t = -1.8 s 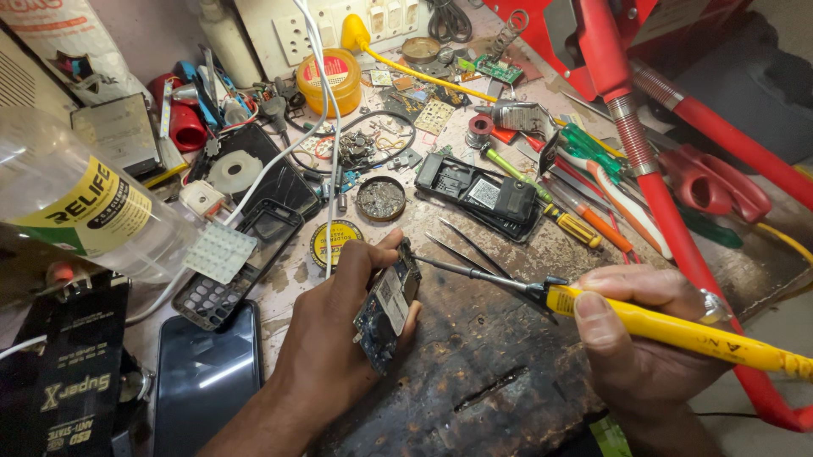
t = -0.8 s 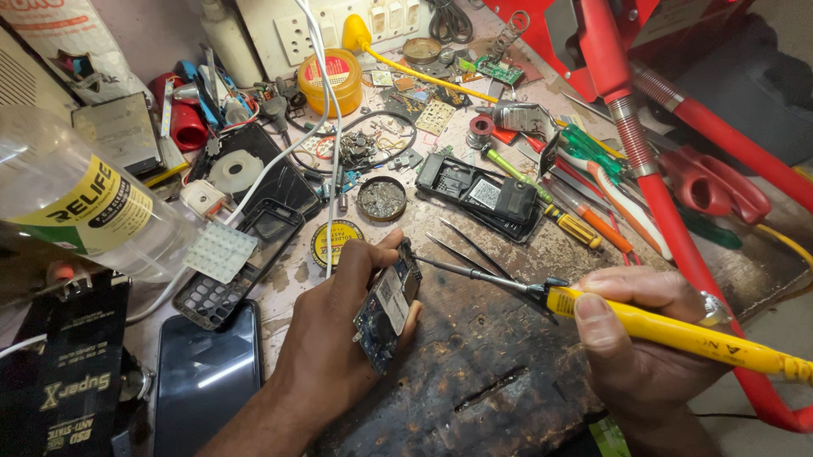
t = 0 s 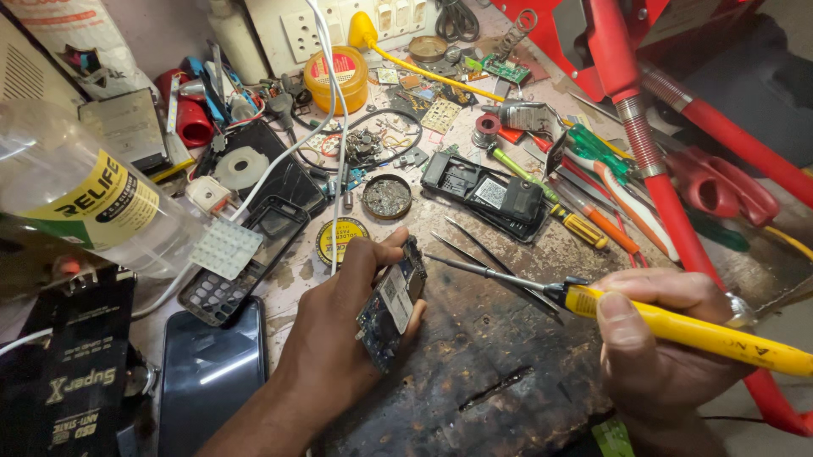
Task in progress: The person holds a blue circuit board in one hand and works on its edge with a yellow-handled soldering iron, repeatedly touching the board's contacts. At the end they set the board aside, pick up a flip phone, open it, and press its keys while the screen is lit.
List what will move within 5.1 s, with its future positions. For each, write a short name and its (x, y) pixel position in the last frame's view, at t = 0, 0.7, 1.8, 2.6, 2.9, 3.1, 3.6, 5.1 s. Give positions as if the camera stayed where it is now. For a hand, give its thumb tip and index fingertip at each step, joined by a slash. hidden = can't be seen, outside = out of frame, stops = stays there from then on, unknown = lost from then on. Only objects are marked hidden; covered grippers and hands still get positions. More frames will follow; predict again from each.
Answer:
right hand: (616, 295)/(633, 296) (598, 302)/(619, 297) (600, 301)/(622, 292) (597, 302)/(618, 291) (598, 296)/(615, 296) (597, 295)/(613, 295) (606, 300)/(625, 296) (599, 304)/(621, 294)

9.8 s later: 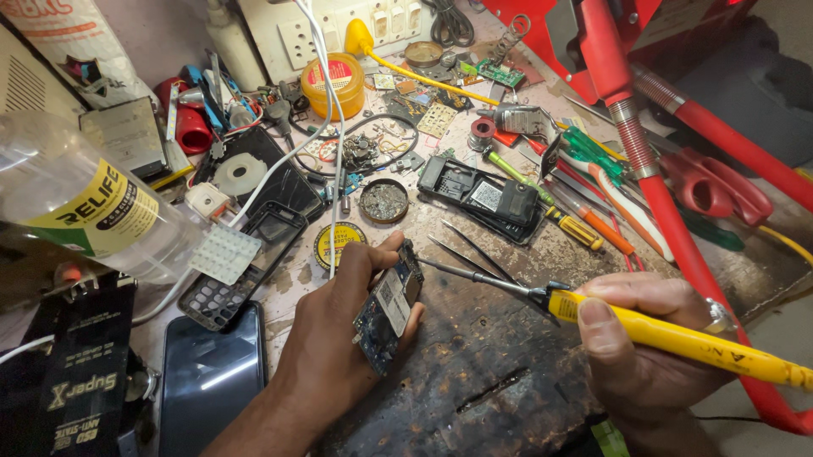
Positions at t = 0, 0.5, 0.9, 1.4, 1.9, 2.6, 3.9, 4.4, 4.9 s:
blue phone circuit board: (389, 307) (389, 307) (389, 308) (389, 308) (390, 307) (387, 306) (372, 282) (371, 292) (372, 294)
yellow-handled soldering iron: (607, 320) (606, 321) (605, 322) (605, 321) (608, 321) (604, 320) (626, 301) (627, 312) (621, 314)
right hand: (593, 303)/(614, 300) (591, 304)/(615, 296) (590, 304)/(615, 296) (589, 304)/(614, 296) (596, 306)/(618, 296) (589, 303)/(612, 296) (662, 299)/(660, 304) (662, 310)/(660, 320) (661, 308)/(663, 320)

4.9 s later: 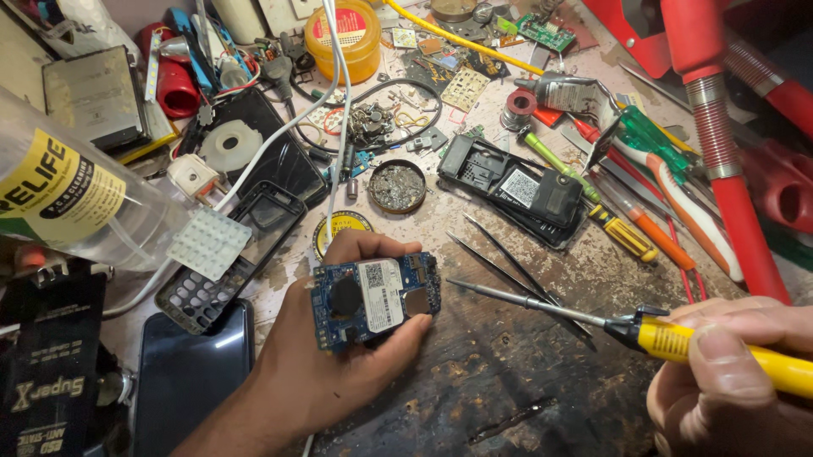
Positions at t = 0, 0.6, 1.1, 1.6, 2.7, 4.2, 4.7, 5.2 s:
blue phone circuit board: (376, 297) (388, 318) (400, 325) (407, 331) stops
yellow-handled soldering iron: (666, 339) (648, 347) (645, 354) (642, 357) (640, 360) (643, 355) stops
left hand: (421, 324)/(404, 258) (436, 327)/(394, 265) (438, 330)/(401, 274) (437, 331)/(411, 272) (437, 332)/(416, 256) (437, 335)/(420, 243) (439, 332)/(418, 266) (437, 332)/(419, 244)
right hand: (721, 342)/(718, 352) (690, 353)/(703, 351) (684, 359)/(715, 350) (673, 355)/(705, 345) (661, 366)/(698, 349) (670, 359)/(709, 335) (670, 352)/(688, 350) (674, 346)/(697, 340)

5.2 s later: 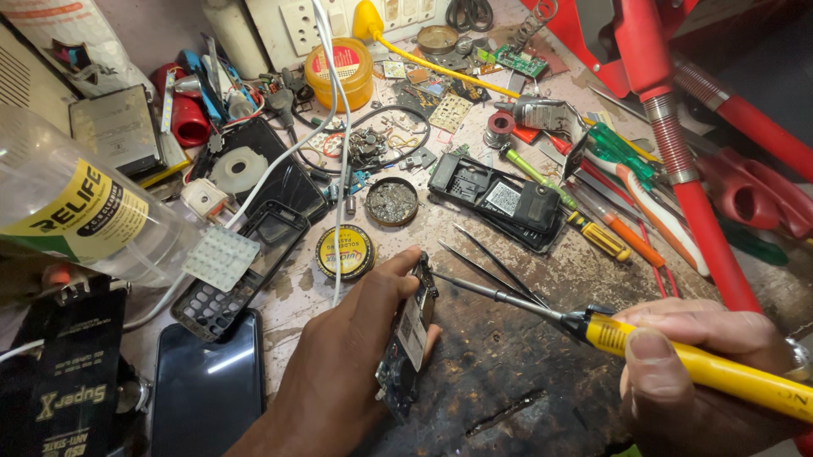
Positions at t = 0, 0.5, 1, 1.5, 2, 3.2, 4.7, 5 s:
blue phone circuit board: (408, 336) (403, 333) (403, 334) (402, 334) (398, 332) (391, 317) (396, 317) (398, 315)
yellow-handled soldering iron: (624, 340) (629, 341) (622, 337) (626, 332) (624, 341) (777, 168) (589, 9) (589, 9)
left hand: (432, 333)/(413, 253) (433, 333)/(407, 269) (431, 330)/(411, 256) (430, 334)/(412, 250) (431, 332)/(399, 285) (431, 322)/(387, 272) (438, 330)/(393, 267) (438, 330)/(398, 265)
right hand: (647, 335)/(668, 329) (662, 334)/(673, 345) (646, 329)/(662, 329) (645, 322)/(662, 329) (650, 332)/(660, 334) (778, 167)/(791, 160) (565, 321)/(621, 263) (562, 336)/(609, 287)

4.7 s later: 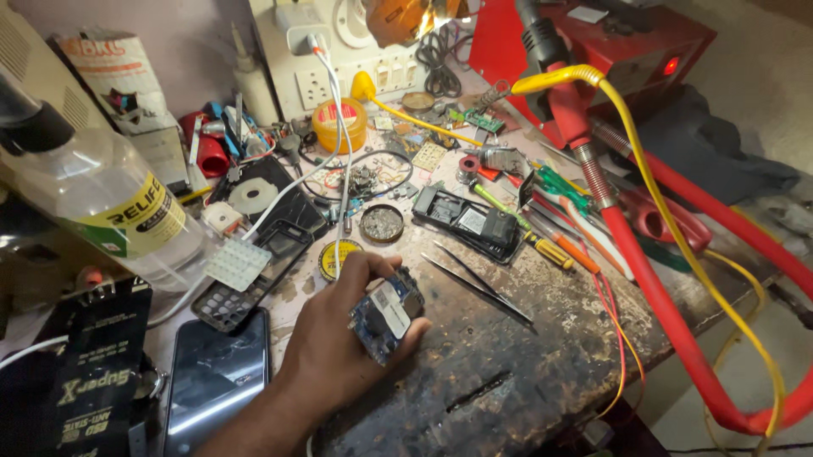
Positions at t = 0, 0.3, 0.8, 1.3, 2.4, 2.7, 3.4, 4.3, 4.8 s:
blue phone circuit board: (386, 315) (388, 315) (381, 301) (377, 301) (327, 250) (330, 251) (339, 259) (352, 271) (353, 273)
white charging cable: (340, 226) (340, 226) (441, 398) (448, 402) (555, 315) (544, 307) (546, 314) (566, 312) (567, 315)
left hand: (422, 326)/(384, 272) (422, 327)/(388, 272) (416, 319)/(381, 269) (413, 319)/(376, 274) (365, 259)/(338, 220) (367, 264)/(339, 224) (378, 273)/(355, 231) (394, 290)/(373, 243) (398, 290)/(376, 244)
right hand: (529, 325)/(572, 277) (528, 341)/(564, 300) (554, 348)/(581, 316) (641, 361)/(656, 342) (431, 225)/(417, 215) (429, 240)/(412, 232) (433, 255)/(419, 245) (435, 256)/(426, 267) (430, 257)/(427, 271)

